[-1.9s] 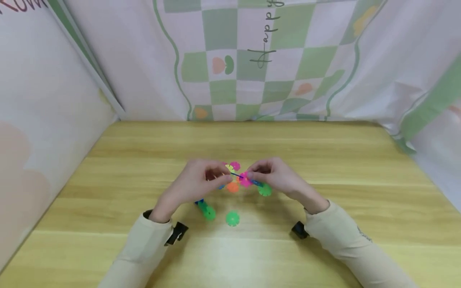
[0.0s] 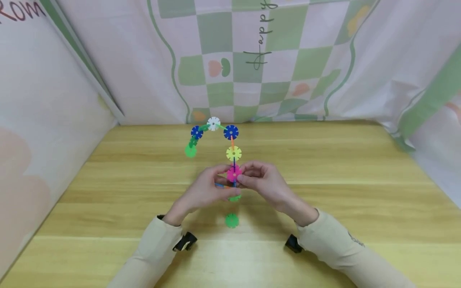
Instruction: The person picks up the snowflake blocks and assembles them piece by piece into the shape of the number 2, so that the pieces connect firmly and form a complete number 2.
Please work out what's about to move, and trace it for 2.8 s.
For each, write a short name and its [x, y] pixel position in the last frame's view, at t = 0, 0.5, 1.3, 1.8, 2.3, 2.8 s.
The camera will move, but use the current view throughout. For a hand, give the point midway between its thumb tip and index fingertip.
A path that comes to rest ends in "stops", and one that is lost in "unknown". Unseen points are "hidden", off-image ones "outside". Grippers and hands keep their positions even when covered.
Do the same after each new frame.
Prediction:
curved multicolored snowflake block assembly: [233, 153] [231, 155] [225, 154] [222, 153] [219, 152] [223, 154]
dark green snowflake block: hidden hidden [252, 178] [250, 178] [241, 177] [235, 185]
left hand: [251, 181] [248, 190] [243, 181] stops
right hand: [247, 176] [246, 178] [260, 175] [261, 178] [253, 176] [246, 185]

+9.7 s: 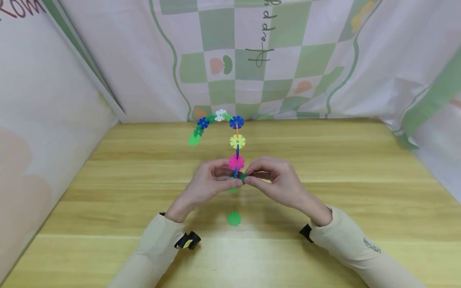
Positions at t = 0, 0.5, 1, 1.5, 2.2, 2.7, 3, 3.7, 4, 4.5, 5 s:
curved multicolored snowflake block assembly: [238, 142] [239, 143] [232, 139] [230, 138] [233, 141] [233, 141] [235, 143] [240, 145] [248, 150] [247, 148] [246, 146]
dark green snowflake block: [242, 177] [243, 178] [237, 174] [234, 172] [233, 177] stops
orange snowflake block: [243, 179] [243, 179] [243, 179] [240, 179] [245, 175] [246, 169] [244, 172] stops
left hand: [252, 176] [251, 177] [245, 171] [241, 169] [241, 173] [240, 171] [240, 172] [240, 170] [242, 170] stops
right hand: [255, 179] [259, 171] [254, 175] [248, 175] [255, 172] stops

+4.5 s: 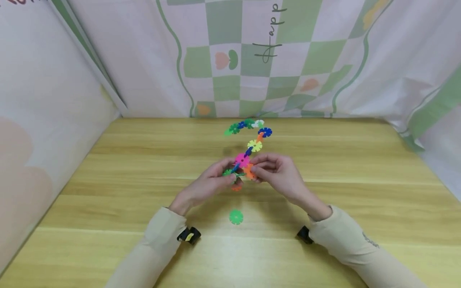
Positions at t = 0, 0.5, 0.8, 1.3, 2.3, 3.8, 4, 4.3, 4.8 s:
curved multicolored snowflake block assembly: [254, 146] [253, 144] [251, 142] [250, 142] [244, 144] [210, 130] stops
orange snowflake block: [250, 171] [249, 171] [251, 170] [251, 171] [250, 171] [224, 157] stops
left hand: [250, 168] [252, 169] [253, 173] [253, 172] [256, 173] [230, 155] stops
right hand: [260, 168] [261, 167] [261, 166] [262, 168] [261, 169] [245, 185] [242, 185] [240, 185] [246, 181]

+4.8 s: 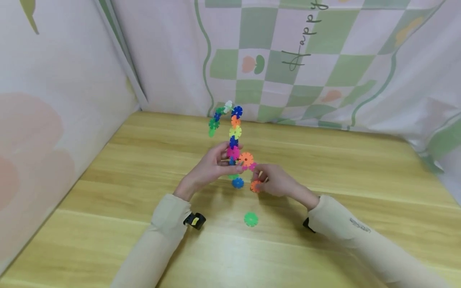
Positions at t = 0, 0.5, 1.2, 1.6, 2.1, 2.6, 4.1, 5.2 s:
curved multicolored snowflake block assembly: [236, 133] [240, 137] [250, 142] [252, 144] [258, 145] [260, 146] [267, 153] [252, 140]
orange snowflake block: [246, 159] [250, 164] [255, 170] [257, 172] [258, 175] [258, 173] [259, 177] [254, 169]
orange snowflake block: [256, 186] [268, 166] [269, 165] [268, 167] [266, 170] [266, 168] [267, 171] [261, 169]
left hand: [253, 157] [256, 162] [262, 167] [263, 168] [265, 169] [267, 167] [271, 165] [263, 160]
right hand: [265, 184] [276, 164] [278, 164] [276, 168] [277, 172] [277, 170] [276, 174] [280, 165]

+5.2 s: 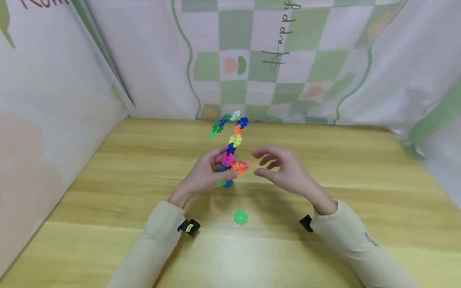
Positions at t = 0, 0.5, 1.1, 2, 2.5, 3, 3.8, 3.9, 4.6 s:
curved multicolored snowflake block assembly: [235, 141] [228, 135] [227, 136] [227, 142] [231, 145] [234, 147] [231, 151] [232, 153] [229, 154]
orange snowflake block: [238, 169] [232, 163] [232, 165] [233, 170] [235, 172] [235, 175] [232, 179] [233, 181] [232, 184]
orange snowflake block: [245, 169] [239, 160] [240, 161] [241, 165] [242, 168] [243, 171] [242, 174] stops
light green snowflake block: [241, 217] [241, 217] [238, 215] [254, 164] [255, 165] [253, 168] [251, 171] stops
left hand: [246, 160] [239, 154] [240, 156] [241, 160] [243, 163] [245, 165] [246, 162] stops
right hand: [263, 164] [251, 198] [246, 217] [265, 161] [264, 160] [265, 165] [263, 167] stops

